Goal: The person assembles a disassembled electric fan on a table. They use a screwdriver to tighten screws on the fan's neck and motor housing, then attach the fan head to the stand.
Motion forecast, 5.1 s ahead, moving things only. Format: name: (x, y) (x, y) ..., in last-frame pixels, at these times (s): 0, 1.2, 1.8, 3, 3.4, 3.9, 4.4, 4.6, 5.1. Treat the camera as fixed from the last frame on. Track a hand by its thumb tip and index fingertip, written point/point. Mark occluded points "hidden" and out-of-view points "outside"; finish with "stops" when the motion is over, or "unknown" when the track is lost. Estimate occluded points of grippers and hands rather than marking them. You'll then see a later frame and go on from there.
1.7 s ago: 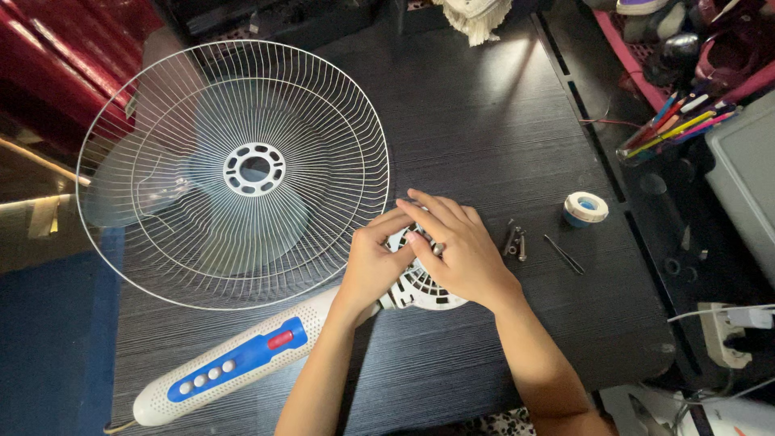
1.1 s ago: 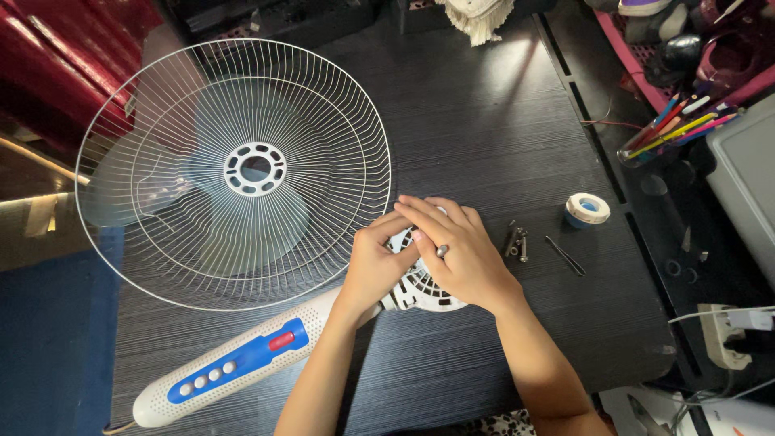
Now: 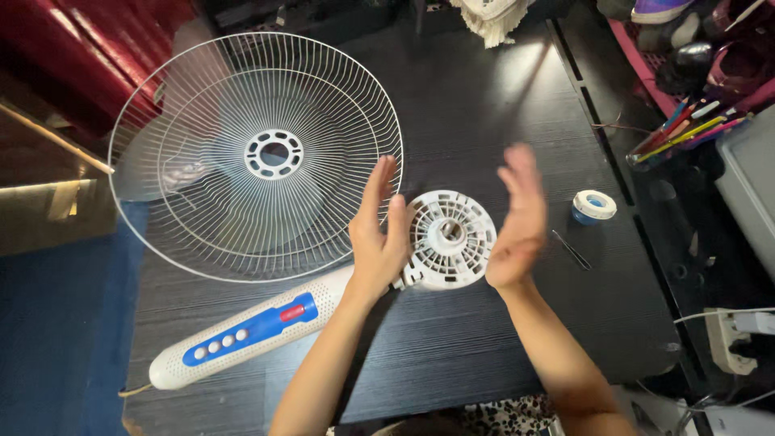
white fan stand column with blue button panel: (257, 329) (286, 334) (364, 345) (428, 341) (429, 347) stops
white fan motor housing: (447, 241) (456, 184) (454, 158) stops
black screwdriver: (511, 244) (511, 244) (511, 244) (527, 287) (523, 302) (480, 293) (481, 283) (472, 291) (463, 277)
left hand: (399, 198)/(384, 158) (347, 324)/(334, 270) (383, 291)/(392, 282) (435, 300)/(405, 250) (448, 309)/(404, 247) (445, 311)/(406, 256) (444, 309)/(407, 256) (444, 306)/(389, 246) (447, 289)/(457, 262)
right hand: (535, 242)/(527, 160) (454, 221)/(456, 198) (525, 196)/(549, 166) (527, 299)/(547, 279) (514, 315)/(542, 292) (463, 303)/(483, 284) (470, 306)/(464, 288) (451, 300)/(464, 301) (438, 291)/(468, 266)

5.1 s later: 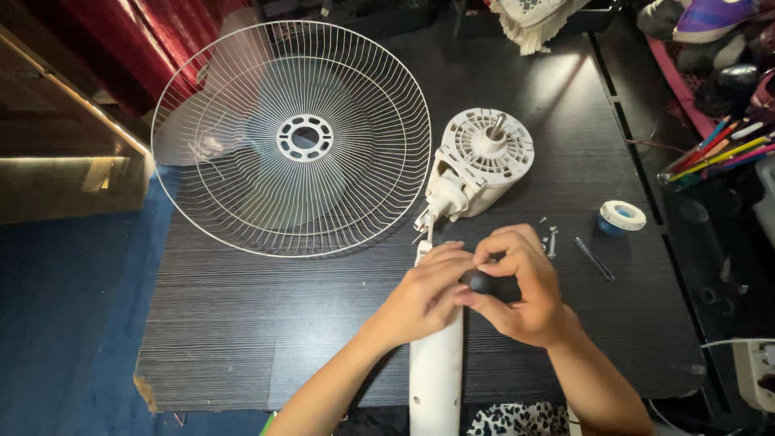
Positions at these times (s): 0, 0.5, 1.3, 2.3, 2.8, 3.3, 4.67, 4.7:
white fan stand column with blue button panel: (437, 354) (435, 349) (436, 344) (435, 346) (436, 346) (436, 345) (433, 326) (433, 326)
black screwdriver: (480, 282) (481, 275) (475, 271) (476, 278) (477, 274) (477, 273) (476, 261) (476, 261)
left hand: (464, 293)/(478, 265) (474, 287)/(487, 267) (474, 293)/(474, 261) (473, 294)/(471, 265) (473, 288)/(475, 263) (474, 291)/(475, 262) (459, 390)/(456, 332) (459, 389)/(455, 331)
right hand: (456, 294)/(490, 270) (470, 320)/(463, 284) (472, 293)/(480, 259) (492, 325)/(492, 275) (480, 327)/(474, 288) (475, 317)/(475, 289) (496, 282)/(483, 262) (496, 283)/(483, 261)

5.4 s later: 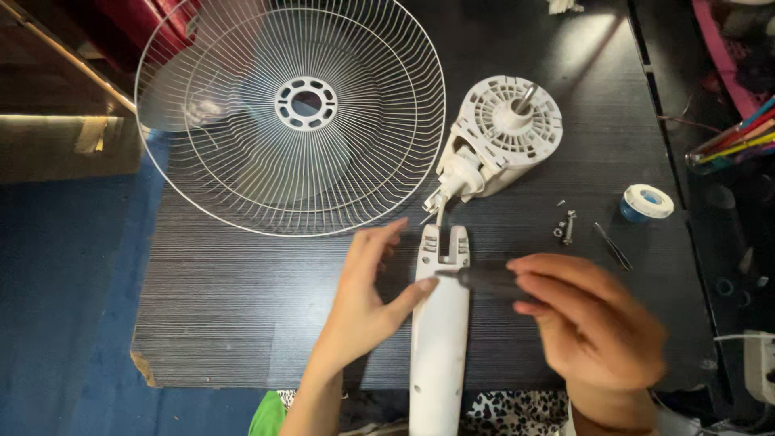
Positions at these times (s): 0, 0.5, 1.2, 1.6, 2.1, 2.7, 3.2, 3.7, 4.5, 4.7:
black screwdriver: (490, 281) (462, 269) (459, 280) (452, 276) hidden hidden (453, 274) (474, 279) (465, 270) (461, 273)
left hand: (429, 287)/(404, 224) (455, 294)/(426, 230) (456, 290)/(423, 229) (453, 294)/(418, 236) (467, 292)/(454, 239) (458, 271)/(447, 258) (462, 272)/(448, 268) (456, 276)/(458, 263) stops
right hand: (522, 277)/(529, 262) (483, 279)/(481, 261) (453, 302)/(470, 280) (491, 310)/(463, 311) (507, 300)/(463, 313) (470, 310)/(462, 288) (466, 322)/(463, 292) (465, 308)/(465, 264) (492, 294)/(477, 278) (507, 299)/(478, 289)

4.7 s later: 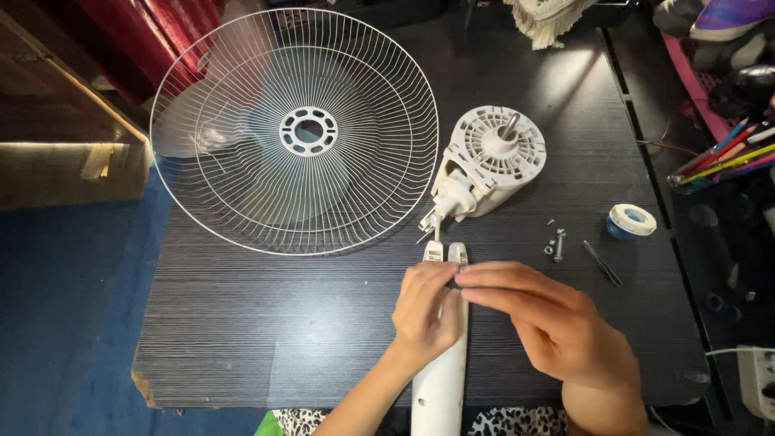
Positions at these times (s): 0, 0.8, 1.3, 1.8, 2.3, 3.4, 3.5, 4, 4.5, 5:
white fan stand column with blue button panel: (441, 357) (440, 358) (439, 359) (440, 359) (441, 360) (371, 334) (361, 333) (352, 324) (358, 327) (373, 346)
black screwdriver: (455, 281) (456, 278) (455, 278) (472, 280) (564, 262) hidden hidden hidden hidden hidden
left hand: (454, 287)/(452, 269) (460, 297)/(447, 269) (454, 286)/(448, 262) (468, 289)/(456, 267) (451, 300)/(414, 248) (393, 332)/(408, 284) (380, 332)/(405, 285) (377, 320)/(405, 274) (364, 317)/(398, 274) (411, 351)/(385, 270)
right hand: (498, 302)/(471, 292) (469, 309)/(464, 290) (471, 307)/(464, 287) (489, 292)/(489, 269) (587, 275)/(604, 261) (470, 257)/(442, 248) (465, 255)/(438, 248) (465, 252)/(446, 237) (465, 248)/(442, 232) (490, 250)/(474, 246)

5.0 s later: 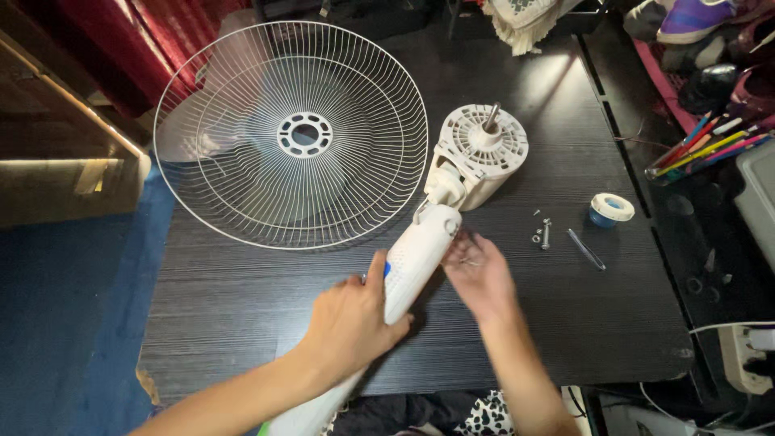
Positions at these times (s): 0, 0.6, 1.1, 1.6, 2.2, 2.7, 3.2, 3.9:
white fan stand column with blue button panel: (369, 321) (412, 305) (427, 296) (432, 283) (427, 298) (426, 300) (426, 300) (421, 309)
black screwdriver: hidden (475, 281) (475, 281) (475, 281) (475, 281) (475, 281) (473, 285) (534, 297)
left hand: (406, 324)/(379, 250) (435, 294)/(418, 250) (440, 287)/(427, 257) (445, 263)/(435, 241) (434, 280)/(432, 266) (436, 282)/(417, 255) (428, 266)/(422, 243) (438, 294)/(413, 244)
right hand: (477, 236)/(462, 232) (528, 215)/(524, 217) (522, 212)/(525, 205) (541, 211)/(540, 200) (534, 215)/(531, 212) (527, 219)/(528, 216) (470, 302)/(477, 278) (539, 301)/(550, 272)

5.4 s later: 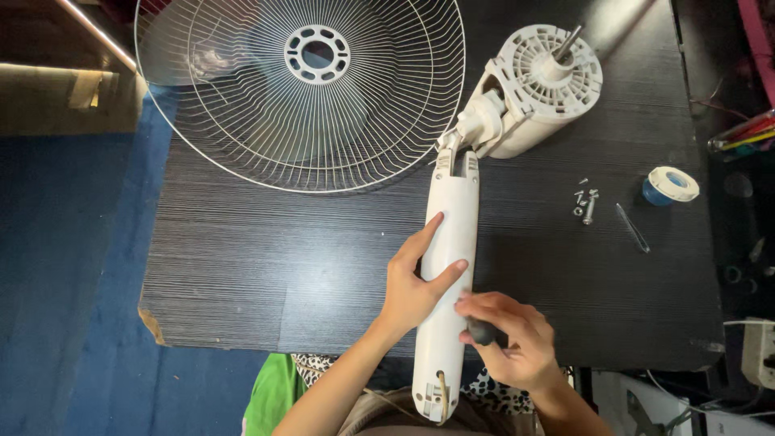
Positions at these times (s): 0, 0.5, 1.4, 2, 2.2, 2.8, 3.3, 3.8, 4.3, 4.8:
black screwdriver: (480, 326) (501, 335) (499, 317) (496, 327) (505, 314) (495, 333) (505, 321) stops
right hand: (465, 328)/(482, 306) (491, 366)/(479, 335) (481, 328)/(495, 297) (468, 334)/(489, 310) (473, 320)/(497, 293) (473, 344)/(487, 328) (495, 335)/(505, 323) (497, 335)/(514, 321) (514, 327)/(509, 314) (505, 343)/(507, 326)

